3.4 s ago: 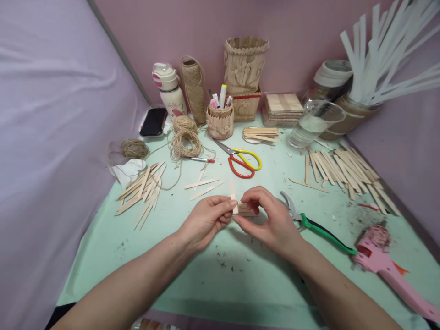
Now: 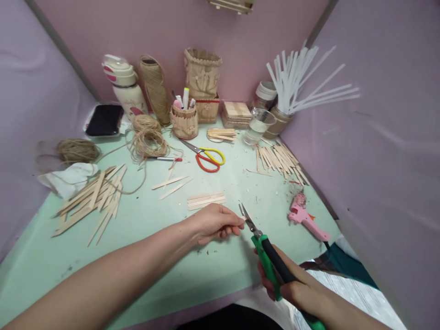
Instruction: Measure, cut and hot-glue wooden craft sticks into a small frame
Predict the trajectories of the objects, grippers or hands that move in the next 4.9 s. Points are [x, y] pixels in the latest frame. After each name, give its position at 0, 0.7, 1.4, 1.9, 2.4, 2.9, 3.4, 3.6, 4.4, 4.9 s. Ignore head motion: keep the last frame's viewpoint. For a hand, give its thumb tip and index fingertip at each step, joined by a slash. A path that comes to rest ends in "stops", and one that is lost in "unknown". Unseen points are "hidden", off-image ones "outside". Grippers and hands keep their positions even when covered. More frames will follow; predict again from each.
green and black pruning shears: [262, 244] [271, 217] [262, 195] stops
wooden craft stick piece: [243, 216] [237, 205] [202, 196] [197, 191] [191, 186] [189, 185] [190, 185] [190, 185] [191, 192] [192, 203]
wooden craft stick piece: hidden [229, 186] hidden hidden [209, 188] [221, 196] stops
left hand: [248, 223]/[243, 229] [245, 206]/[239, 214] [205, 199]/[206, 198] [203, 190]/[202, 196] [196, 183]/[195, 193] [193, 184]/[193, 189] [194, 186]/[194, 190] [194, 186]/[193, 190] [195, 198]/[194, 185] [197, 213]/[195, 196]
right hand: [280, 292]/[253, 257] [271, 237]/[266, 213] [229, 187]/[225, 190] [210, 188]/[204, 170] [209, 195]/[205, 182] [222, 202]/[217, 190] stops

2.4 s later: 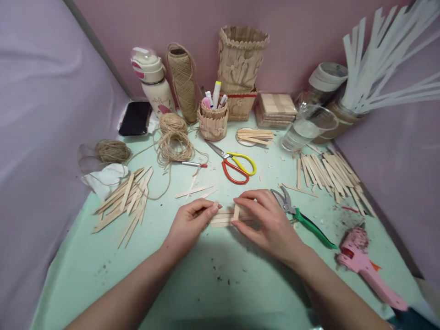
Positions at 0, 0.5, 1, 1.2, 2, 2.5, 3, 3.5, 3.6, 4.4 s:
wooden craft stick piece: [216, 205] [214, 202] [214, 203] [214, 202] [215, 210] [215, 218] stops
wooden craft stick piece: [236, 212] [249, 217] stops
left hand: [223, 205]/[220, 212] [218, 203]/[218, 206] [219, 204]/[218, 207] [219, 203]/[217, 206] [220, 219]/[219, 200] [219, 231]/[218, 210] [219, 230]/[218, 210] [215, 228]/[217, 211] [215, 225]/[217, 212] [217, 224]/[217, 212]
right hand: [236, 219]/[233, 202] [249, 224]/[244, 208] [250, 223]/[244, 207] [249, 225]/[245, 208] stops

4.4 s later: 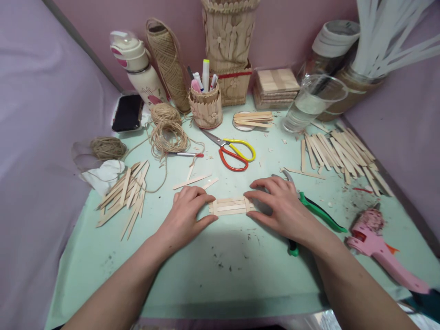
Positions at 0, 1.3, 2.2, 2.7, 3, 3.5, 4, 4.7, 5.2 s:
wooden craft stick piece: [215, 207] [215, 207] [215, 207] [215, 207] [215, 207] [215, 207] [215, 207] [215, 207] [207, 201]
left hand: [215, 213]/[215, 201] [206, 212]/[204, 185] [214, 211]/[211, 184] [215, 213]/[210, 184] [216, 213]/[215, 195] [216, 219]/[219, 200] [215, 217]/[218, 199] [214, 215]/[217, 199] [207, 204]/[210, 197]
right hand: [249, 208]/[245, 198] [268, 203]/[265, 181] [264, 205]/[259, 182] [266, 206]/[261, 181] [275, 207]/[271, 185] [279, 210]/[278, 189] [279, 211]/[279, 190] [278, 214]/[278, 189] [310, 216]/[310, 203]

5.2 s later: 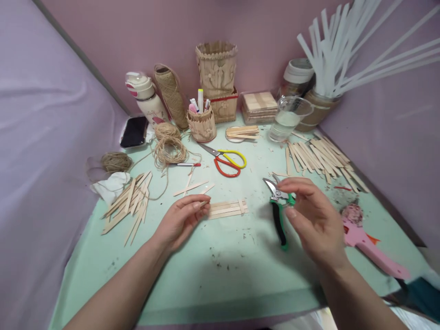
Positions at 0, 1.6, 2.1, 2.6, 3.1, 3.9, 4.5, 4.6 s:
pink hot glue gun: [360, 239] [295, 259] [264, 250] [261, 248] [260, 246] [266, 241] [265, 237] [265, 237]
wooden craft stick piece: [205, 204] [207, 210] [211, 213] stops
left hand: [204, 203]/[207, 199] [201, 217]/[206, 194] [206, 223]/[209, 196] stops
right hand: [286, 205]/[283, 192] [291, 277]/[272, 262] [265, 267]/[246, 259] [262, 265]/[246, 260] [263, 263]/[247, 259] [267, 256]/[249, 249] [266, 251]/[251, 247] [266, 250]/[253, 251]

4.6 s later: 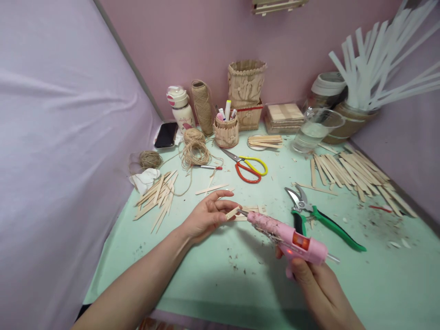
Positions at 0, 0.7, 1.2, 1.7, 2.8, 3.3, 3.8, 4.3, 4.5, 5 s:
pink hot glue gun: [289, 240] [289, 240] [291, 244] [288, 243] [288, 246] [404, 250] [396, 250] stops
left hand: [230, 218]/[232, 195] [230, 218]/[232, 195] [231, 219]/[231, 193] [232, 221]/[232, 195] [232, 220]/[230, 194] [229, 213]/[230, 192] [227, 215]/[236, 194] [230, 214]/[242, 192] [231, 213]/[246, 192] [233, 212]/[244, 195]
right hand: [291, 252]/[274, 255] [291, 254]/[274, 251] [294, 260]/[275, 253] [292, 259]/[276, 258] [297, 265]/[275, 242] [405, 255]/[405, 255] [404, 263]/[397, 228] [265, 222]/[258, 205] [263, 222]/[255, 206] [264, 222]/[260, 209]

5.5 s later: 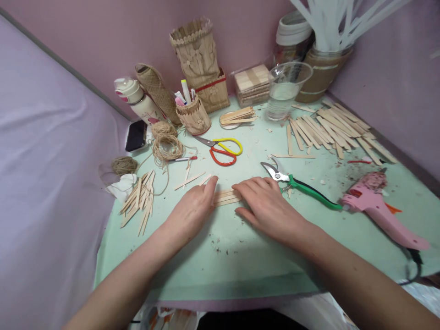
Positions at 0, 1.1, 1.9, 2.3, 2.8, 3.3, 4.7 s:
left hand: [207, 202]/[218, 181] [207, 203]/[208, 193] [208, 213]/[211, 205] [210, 214]/[212, 207] [211, 215]/[213, 208] [210, 212]/[209, 200] [211, 206]/[210, 195]
right hand: [239, 206]/[234, 194] [223, 201]/[220, 198] [218, 202]/[216, 201] [217, 202]/[215, 202] [218, 202]/[215, 201] [218, 202]/[215, 202] [231, 186]/[228, 180]

